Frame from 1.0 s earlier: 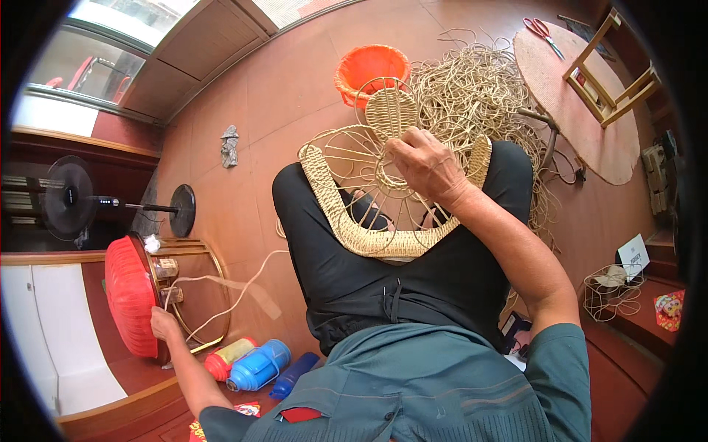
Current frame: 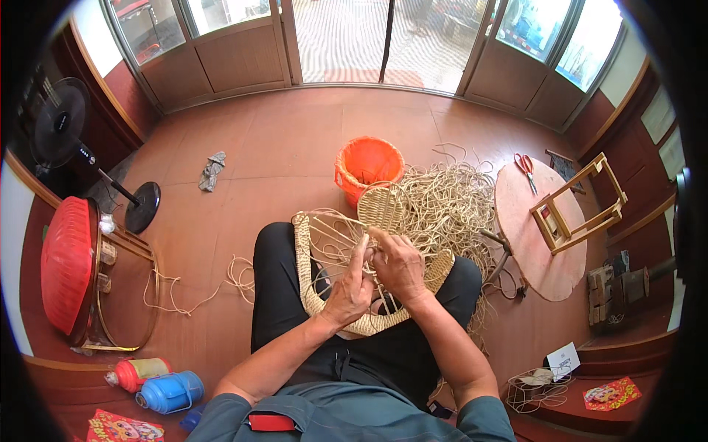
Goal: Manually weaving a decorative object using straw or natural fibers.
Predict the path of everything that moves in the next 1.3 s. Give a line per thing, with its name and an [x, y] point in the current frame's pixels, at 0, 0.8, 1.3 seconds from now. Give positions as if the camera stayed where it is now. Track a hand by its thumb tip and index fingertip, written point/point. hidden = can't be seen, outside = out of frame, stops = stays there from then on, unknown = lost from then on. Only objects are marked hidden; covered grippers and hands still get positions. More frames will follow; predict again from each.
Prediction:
long straw weaving strand: [234, 282] [288, 278] [221, 266]
left hand: [367, 274]/[362, 235] [219, 310]/[214, 287] [99, 343]/[94, 337]

